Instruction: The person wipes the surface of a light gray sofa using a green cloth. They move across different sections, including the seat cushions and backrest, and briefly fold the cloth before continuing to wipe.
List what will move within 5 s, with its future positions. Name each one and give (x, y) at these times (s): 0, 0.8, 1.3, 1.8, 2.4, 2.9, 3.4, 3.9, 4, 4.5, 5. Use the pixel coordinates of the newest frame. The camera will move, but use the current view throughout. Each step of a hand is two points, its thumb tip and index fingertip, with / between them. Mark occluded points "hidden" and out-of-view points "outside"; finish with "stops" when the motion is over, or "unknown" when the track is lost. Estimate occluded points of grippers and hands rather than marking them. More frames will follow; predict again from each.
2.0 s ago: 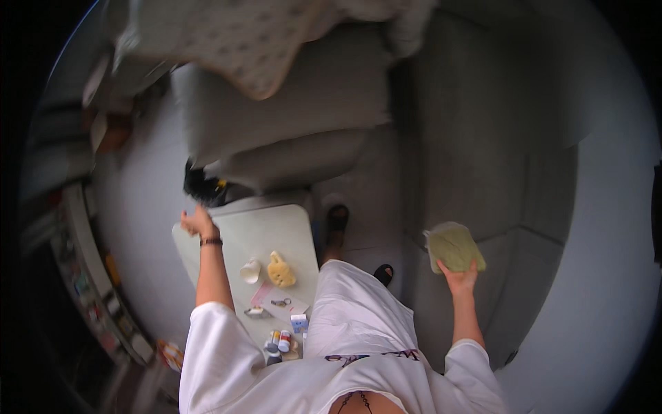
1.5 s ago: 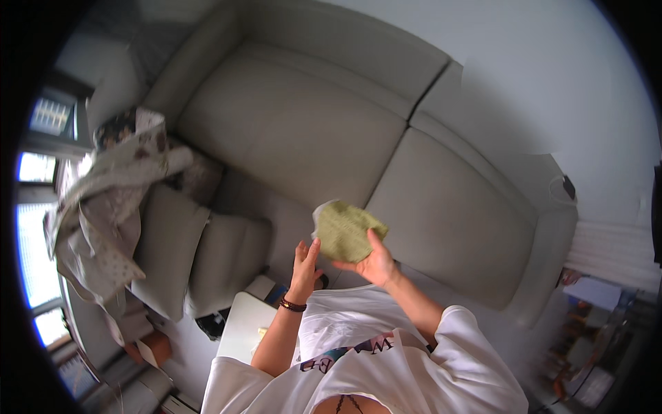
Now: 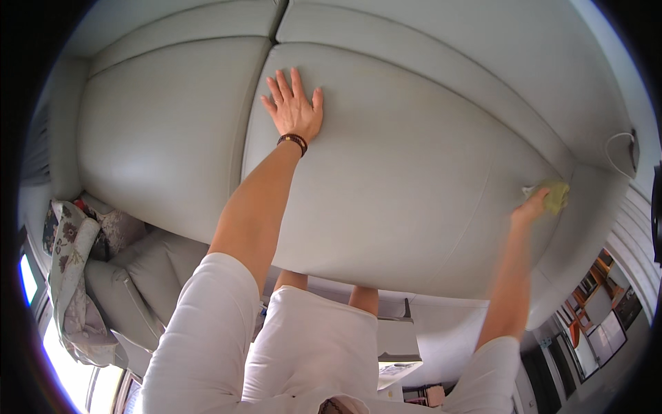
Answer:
green cloth: (552, 197) (367, 34) (523, 127) (457, 86) (486, 127) (480, 90) (321, 49) (535, 135) (531, 134) (347, 93) (317, 269)
right hand: (548, 189)/(546, 183) (348, 51)/(354, 33) (512, 140)/(520, 130) (430, 90)/(439, 82) (485, 151)/(486, 131) (450, 86)/(460, 91) (350, 56)/(332, 39) (522, 140)/(528, 137) (514, 132)/(520, 137) (343, 132)/(340, 106) (332, 267)/(332, 254)

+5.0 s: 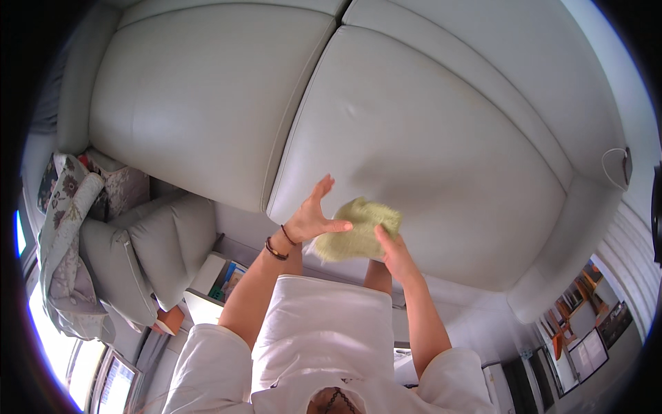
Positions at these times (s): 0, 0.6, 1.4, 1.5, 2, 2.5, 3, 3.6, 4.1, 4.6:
green cloth: (358, 230) (366, 237) (294, 77) (294, 33) (488, 139) (364, 38) (381, 170) (348, 130) (320, 99) (257, 138)
left hand: (347, 224)/(331, 182) (351, 247)/(360, 228) (301, 83)/(304, 74) (311, 51)/(308, 47) (464, 149)/(485, 147) (355, 52)/(365, 37) (351, 193)/(381, 182) outside (314, 126)/(318, 102) (242, 132)/(255, 127)
right hand: (378, 226)/(370, 219) (392, 245)/(379, 233) (473, 185)/(485, 181) (478, 185)/(493, 185) stops

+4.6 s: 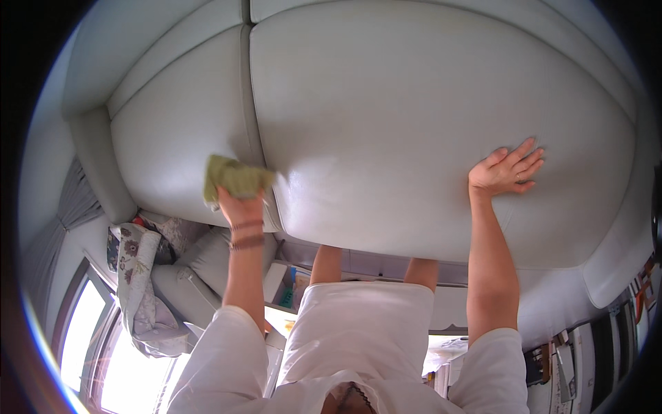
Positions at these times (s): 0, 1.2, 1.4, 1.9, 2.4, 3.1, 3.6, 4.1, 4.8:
green cloth: (236, 178) (290, 17) (254, 24) outside (554, 58) (495, 47) stops
left hand: (218, 182)/(231, 169) (283, 32)/(288, 19) (241, 52)/(238, 44) (338, 11)/(327, 17) (544, 65)/(536, 53) (490, 72)/(493, 44) (493, 77)/(495, 45) (491, 73)/(496, 45) (486, 72)/(490, 44)
right hand: (506, 147)/(531, 141) (508, 149)/(533, 138) (530, 176)/(545, 161) (497, 146)/(519, 138) (533, 161)/(553, 154) (573, 108)/(575, 108) (598, 131)/(605, 132) (613, 173)/(626, 176) (582, 165)/(596, 160)

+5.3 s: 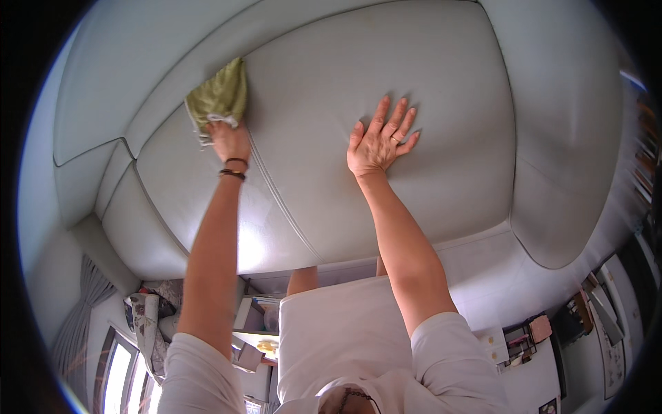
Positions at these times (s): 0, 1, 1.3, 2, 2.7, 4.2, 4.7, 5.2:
green cloth: (218, 97) (277, 184) (259, 219) (326, 265) (313, 229) (536, 21) outside (345, 13)
left hand: (233, 125)/(222, 116) (270, 218)/(264, 205) (237, 228)/(260, 213) (307, 300)/(319, 262) (291, 250)/(298, 229) (255, 144)/(200, 141) unknown
right hand: (359, 123)/(387, 99) (447, 93)/(449, 96) (542, 115)/(559, 122) (385, 215)/(334, 226) (334, 258)/(332, 237) (522, 21)/(514, 22) (288, 23)/(296, 8) (372, 29)/(347, 18)

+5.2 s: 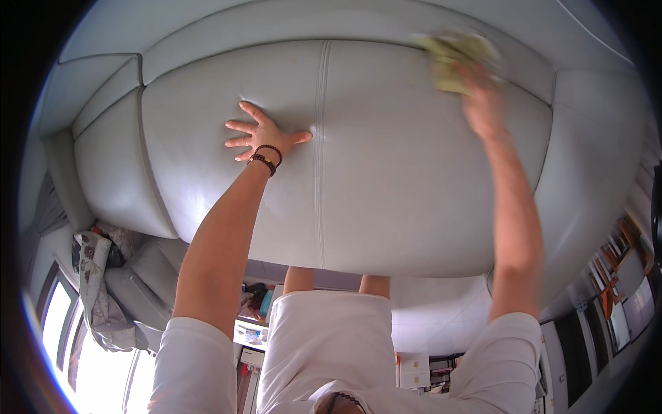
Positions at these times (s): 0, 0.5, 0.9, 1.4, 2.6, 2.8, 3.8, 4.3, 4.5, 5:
green cloth: (459, 58) (375, 64) (526, 171) (445, 282) (405, 251) (381, 260) (378, 316) outside outside (247, 408)
left hand: (308, 137)/(245, 106) (315, 124)/(247, 97) (307, 118)/(242, 93) (290, 209)/(245, 171) (226, 319)/(252, 284) unknown
right hand: (470, 86)/(459, 64) (376, 91)/(361, 70) (509, 191)/(518, 173) (461, 285)/(457, 278) (405, 275)/(406, 263) (388, 283)/(389, 268) (399, 332)/(386, 304) outside outside outside/(260, 407)

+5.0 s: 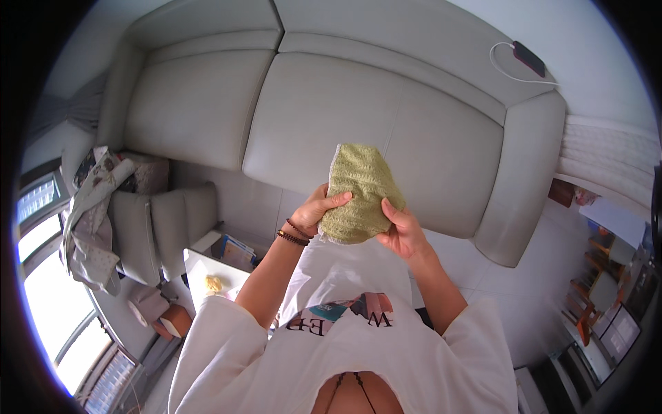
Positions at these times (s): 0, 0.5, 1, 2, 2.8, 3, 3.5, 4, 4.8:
green cloth: (360, 195) (385, 159) (392, 137) (372, 167) (387, 166) (397, 155) (469, 113) (503, 102) (502, 42)
phone in red case with charging cable: (529, 59) (529, 59) (529, 59) (542, 90) (557, 127) stops
left hand: (349, 193)/(358, 184) (377, 163)/(375, 152) (393, 140)/(392, 135) (374, 171)/(369, 167) (390, 169)/(384, 167) (401, 157)/(394, 153) (467, 111)/(461, 104) (414, 4)/outside outside
right hand: (386, 199)/(372, 192) (418, 170)/(395, 163) (492, 114)/(488, 113) (534, 96)/(534, 94) (549, 128)/(548, 132) (547, 127)/(548, 131) (497, 137)/(467, 115) (509, 104)/(504, 98) (485, 36)/(498, 33)

